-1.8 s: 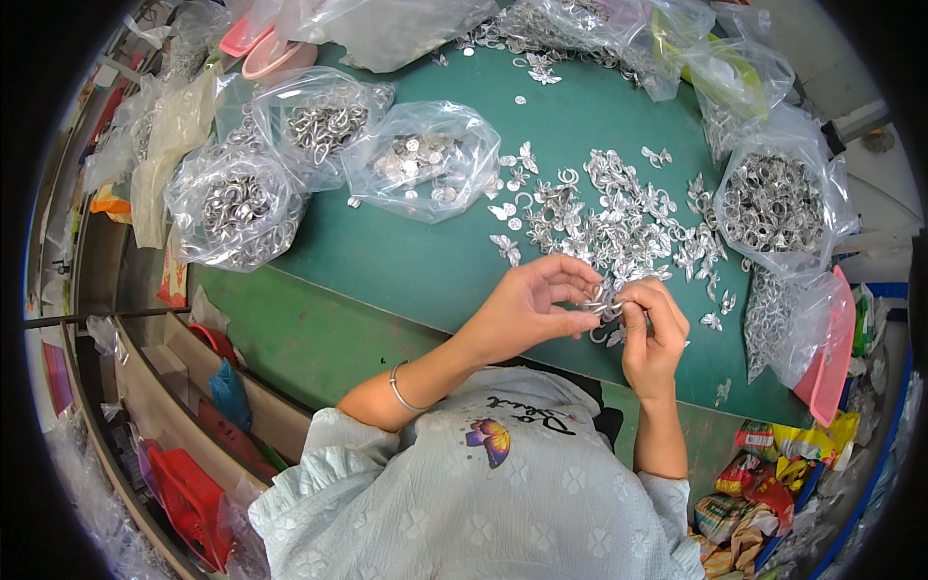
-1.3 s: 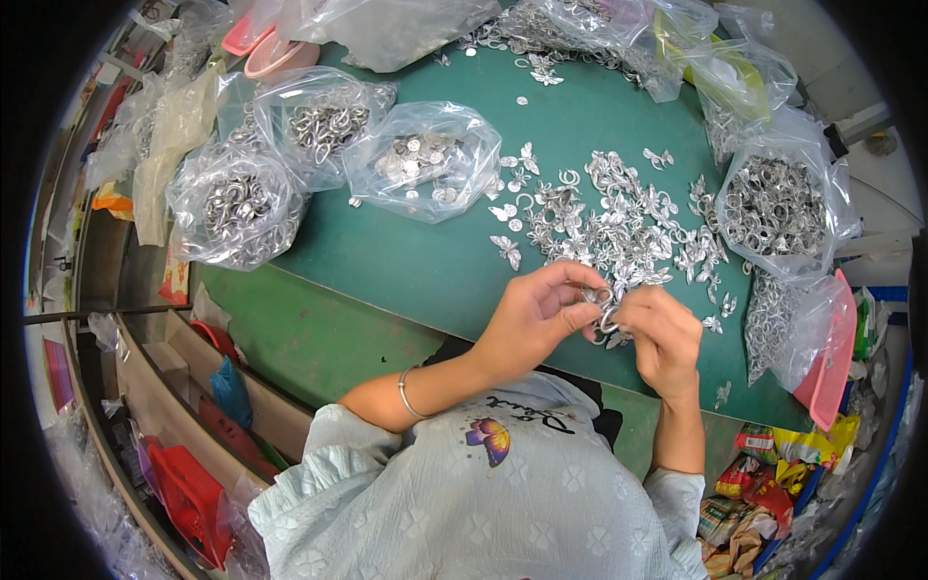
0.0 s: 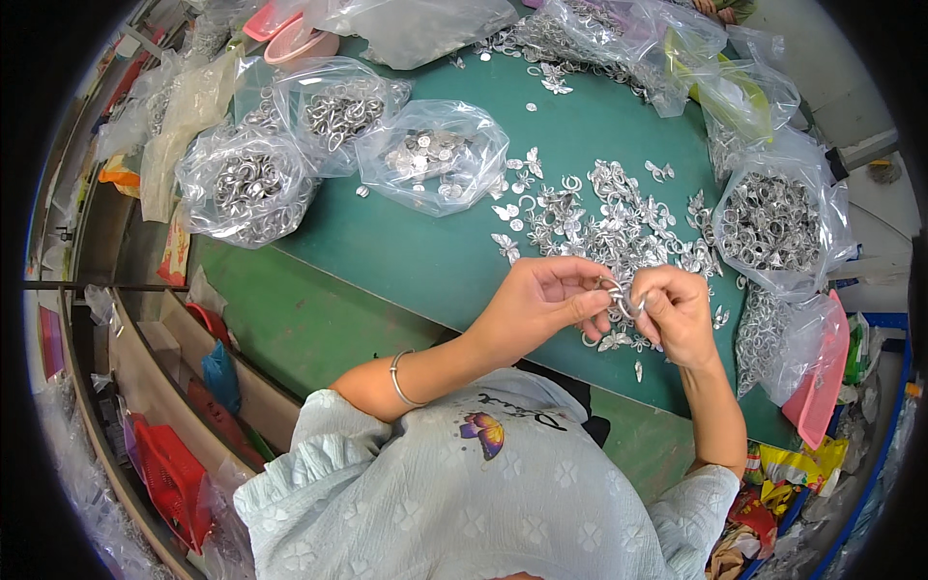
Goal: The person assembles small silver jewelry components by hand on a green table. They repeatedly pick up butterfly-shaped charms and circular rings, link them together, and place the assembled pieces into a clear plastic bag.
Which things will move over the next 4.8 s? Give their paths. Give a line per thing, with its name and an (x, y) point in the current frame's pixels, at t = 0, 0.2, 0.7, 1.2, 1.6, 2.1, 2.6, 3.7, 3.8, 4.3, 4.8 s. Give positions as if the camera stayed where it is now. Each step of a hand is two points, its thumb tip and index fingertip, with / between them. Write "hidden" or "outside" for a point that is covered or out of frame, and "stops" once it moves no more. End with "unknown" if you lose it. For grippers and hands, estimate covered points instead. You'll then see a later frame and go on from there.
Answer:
bunch of interlocked silver rings: (622, 300) (620, 319) (621, 316) (606, 311) (612, 324) (611, 336) (654, 263) (583, 298) (584, 294) (623, 277) (595, 283)
left hand: (604, 300)/(614, 281) (603, 317)/(615, 304) (601, 318)/(611, 308) (597, 323)/(601, 301) (593, 316)/(604, 316) (591, 334)/(610, 338) (564, 284)/(579, 263) (572, 314)/(576, 293) (570, 300)/(575, 284) (542, 265)/(569, 277) (556, 267)/(586, 272)
right hand: (646, 290)/(628, 303) (635, 317)/(625, 319) (638, 315)/(631, 318) (628, 318)/(628, 304) (618, 312)/(619, 307) (613, 326)/(614, 327) (658, 256)/(645, 246) (603, 298)/(606, 293) (597, 301)/(602, 296) (635, 279)/(627, 263) (614, 276)/(598, 257)

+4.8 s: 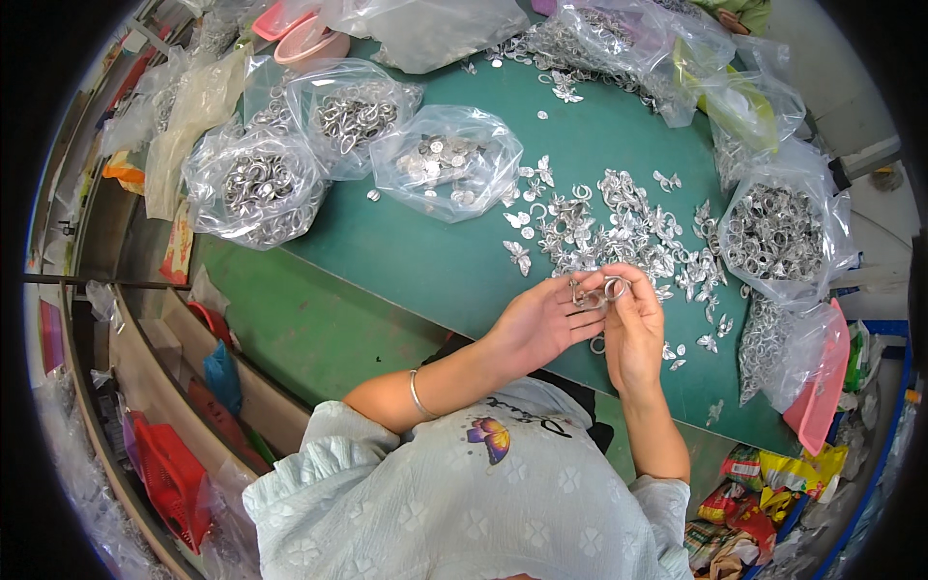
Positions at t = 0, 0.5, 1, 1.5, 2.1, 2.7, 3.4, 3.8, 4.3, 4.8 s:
bunch of interlocked silver rings: (605, 291) (570, 303) (450, 178) hidden hidden hidden hidden hidden hidden hidden
small cluster of silver rings: hidden hidden hidden hidden hidden (552, 228) (619, 283) (625, 306) (647, 308) (708, 281)
left hand: (566, 275)/(595, 280) (554, 264)/(596, 277) (484, 278)/(493, 289) (241, 177)/(227, 170) (558, 233)/(579, 214) (542, 224)/(566, 221) (620, 302)/(626, 269) (610, 299)/(617, 298) (611, 309)/(618, 301) (623, 229)/(637, 194)
right hand: (624, 285)/(608, 266) (557, 327)/(567, 292) (443, 148)/(431, 156) (529, 155)/(503, 150) (645, 303)/(652, 279) (647, 264)/(646, 261) (635, 282)/(639, 274) (636, 313)/(641, 301) (653, 304)/(655, 301) (681, 268)/(683, 247)

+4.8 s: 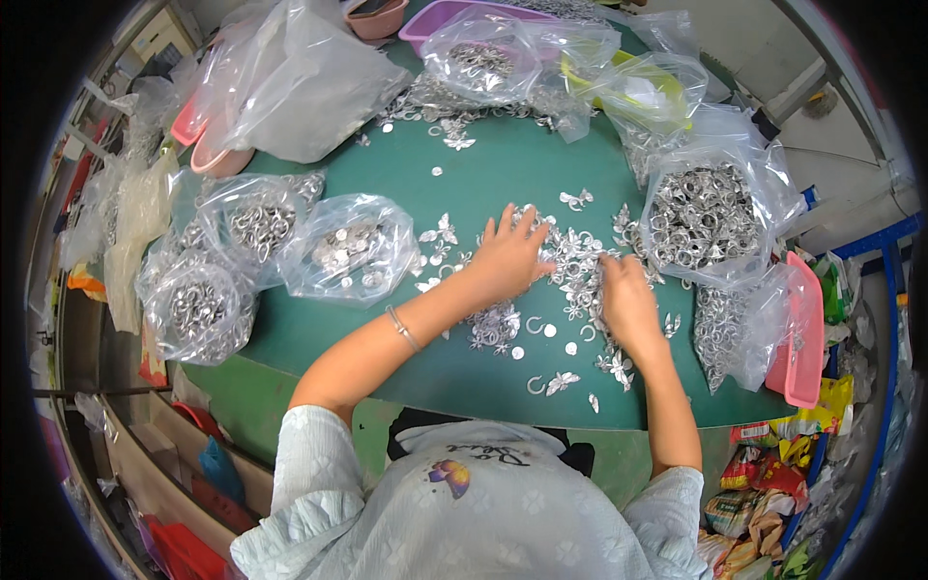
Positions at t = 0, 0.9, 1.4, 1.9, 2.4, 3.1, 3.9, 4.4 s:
clear plastic bag of silver rings: (706, 213) (706, 213) (705, 212) (708, 207) (715, 193) (700, 217) stops
small cluster of silver rings: (628, 296) (702, 232) hidden hidden hidden hidden hidden hidden
bunch of silver rings and charms: hidden hidden hidden hidden (608, 245) (577, 276) (573, 297) (574, 314)
left hand: (540, 262)/(545, 223) (554, 306)/(566, 290) (621, 256)/(629, 242) (639, 259)/(641, 239) (593, 249)/(606, 233) (574, 277)/(589, 259) (556, 318)/(577, 265) (562, 316)/(573, 295)
right hand: (610, 282)/(607, 260) (695, 241)/(709, 228) (673, 266)/(682, 267) (691, 259)/(692, 262) (727, 218)/(731, 224) (660, 283)/(661, 254) (591, 303)/(586, 289) (602, 307)/(594, 317)

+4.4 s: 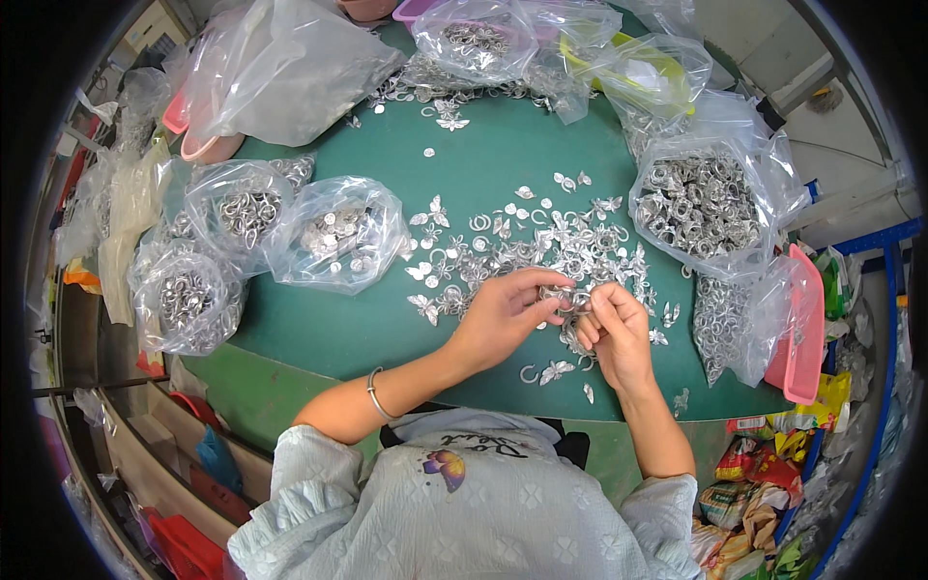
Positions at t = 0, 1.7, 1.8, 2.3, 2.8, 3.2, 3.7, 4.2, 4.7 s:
bunch of silver rings and charms: (570, 300) hidden (630, 259) (619, 304) (612, 314) (639, 308) (589, 320) (598, 318) (586, 319)
silver ring: hidden (587, 211) (580, 209) (554, 293) (584, 295) (563, 313) (537, 335) (179, 290) hidden
left hand: (557, 302)/(569, 280) (580, 211)/(588, 203) (577, 211)/(584, 207) (545, 287)/(559, 278) (581, 302)/(584, 282) (601, 250)/(609, 244) (541, 308)/(567, 310) (182, 306)/(174, 274) (219, 209)/(215, 185)
right hand: (599, 294)/(590, 304) (623, 236)/(623, 232) (635, 248)/(632, 264) (634, 280)/(615, 284) (625, 293)/(611, 297) (651, 293)/(638, 286) (562, 316)/(562, 314) (613, 281)/(592, 300) (599, 291)/(580, 294)

